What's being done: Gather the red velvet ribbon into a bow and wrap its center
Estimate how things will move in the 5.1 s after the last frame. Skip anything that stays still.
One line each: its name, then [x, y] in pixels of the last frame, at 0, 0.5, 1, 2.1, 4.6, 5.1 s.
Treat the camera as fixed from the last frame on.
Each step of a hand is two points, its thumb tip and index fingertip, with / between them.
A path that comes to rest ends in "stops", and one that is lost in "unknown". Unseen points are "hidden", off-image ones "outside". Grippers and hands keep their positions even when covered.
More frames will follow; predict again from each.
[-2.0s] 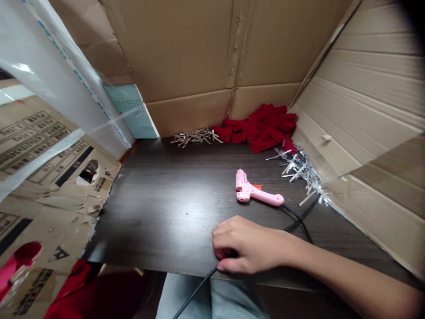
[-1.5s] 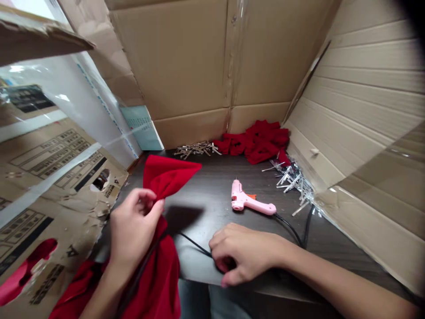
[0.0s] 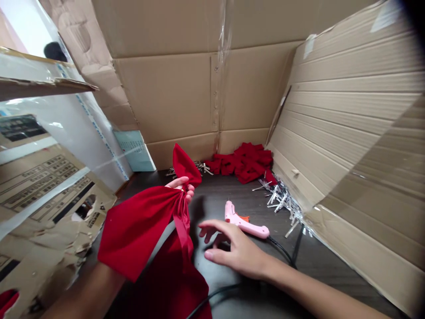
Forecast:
large red velvet bow: hidden [183, 203] [177, 211] [169, 194] [180, 198] [183, 203]
right hand: [203, 256]/[197, 230] [213, 288]/[212, 306] [184, 226]/[181, 220] [193, 192]/[191, 185] [191, 174]/[187, 173] [172, 162]/[170, 159]

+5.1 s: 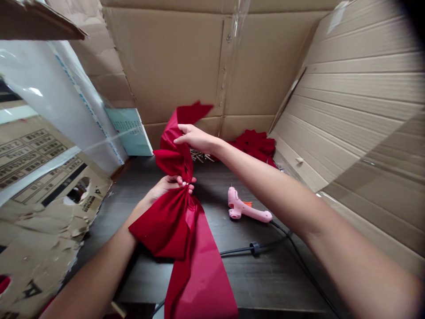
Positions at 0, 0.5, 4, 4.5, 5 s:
large red velvet bow: [186, 188] [181, 180] [179, 182] [159, 171] [153, 172]
left hand: [187, 185]/[179, 184] [177, 177]/[180, 164] [173, 185]/[172, 174] [159, 175]/[154, 162] [152, 172]/[148, 162]
right hand: [173, 144]/[172, 140] [222, 141]/[225, 145] unknown

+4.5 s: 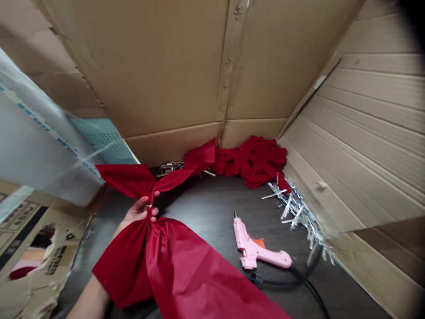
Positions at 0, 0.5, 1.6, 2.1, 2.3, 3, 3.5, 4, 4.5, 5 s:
large red velvet bow: [150, 209] [143, 208] [157, 215] [182, 225] [186, 228] [186, 233] [184, 228] [174, 216] [172, 211] [175, 215]
silver metal hair clip: hidden hidden [202, 211] [218, 228] [214, 229] [213, 234] [228, 208] [251, 196] [251, 200] [251, 200]
left hand: [151, 213]/[143, 198] [141, 209]/[134, 196] [153, 222]/[154, 205] [179, 234]/[179, 215] [183, 238]/[184, 217] [183, 238]/[185, 218] [181, 235]/[183, 216] [172, 218]/[170, 201] [169, 211]/[171, 197] [172, 217]/[174, 202]

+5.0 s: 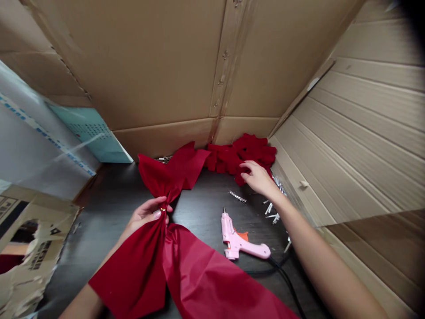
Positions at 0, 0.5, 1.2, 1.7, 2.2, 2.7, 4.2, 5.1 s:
large red velvet bow: [164, 212] [163, 214] [163, 213] [165, 214] [167, 217] [171, 222] [182, 232] [177, 229]
pink glue gun: [239, 244] [239, 244] [238, 213] stops
short red velvet strip: hidden hidden hidden [257, 177] [278, 158] [203, 212] [198, 223] [185, 219]
left hand: [160, 214]/[163, 199] [160, 215]/[162, 201] [160, 214]/[162, 200] [163, 216]/[164, 202] [165, 218]/[166, 202] [170, 227]/[171, 208] [183, 245]/[186, 219] [185, 240]/[183, 209]
right hand: [242, 174]/[238, 166] [242, 197]/[243, 197] [242, 201]/[245, 202] [252, 177]/[249, 178] [278, 160]/[275, 154] [212, 208]/[218, 205] [211, 217]/[201, 224] [203, 237]/[188, 214]

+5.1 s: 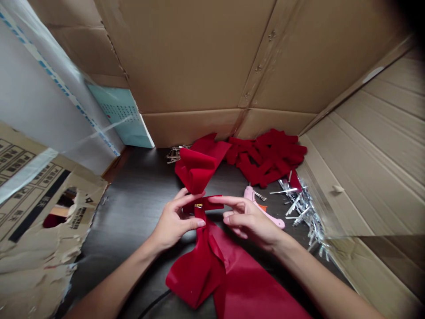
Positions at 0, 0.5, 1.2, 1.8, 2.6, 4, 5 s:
large red velvet bow: [199, 212] [200, 213] [206, 220] stops
short red velvet strip: [207, 204] [204, 207] [212, 211] [210, 212] [209, 217] [215, 218] [216, 216]
left hand: [206, 223]/[205, 193] [207, 221]/[204, 194] [215, 236]/[215, 210] [215, 236]/[216, 204] [212, 233]/[215, 208] [214, 236]/[216, 210] [215, 234]/[216, 211]
right hand: [224, 222]/[209, 200] [219, 214]/[213, 194] [214, 215]/[214, 215] [214, 217]/[215, 218] [212, 221]/[210, 221] [206, 223]/[205, 218] [213, 223]/[214, 219]

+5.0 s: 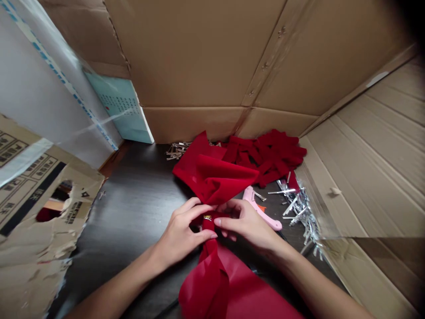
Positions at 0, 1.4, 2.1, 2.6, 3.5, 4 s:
short red velvet strip: [216, 215] [204, 220] [208, 223] [210, 224] [203, 214] [203, 213]
left hand: [215, 234]/[216, 210] [212, 225]/[215, 210] [214, 233]/[217, 208] [215, 234]/[220, 210] [215, 225]/[199, 203] [221, 225]/[213, 224]
right hand: [213, 223]/[214, 219] [212, 220]/[207, 215] [211, 222]/[210, 221] [213, 219]/[215, 224] [213, 217]/[217, 211] [216, 217]/[222, 223]

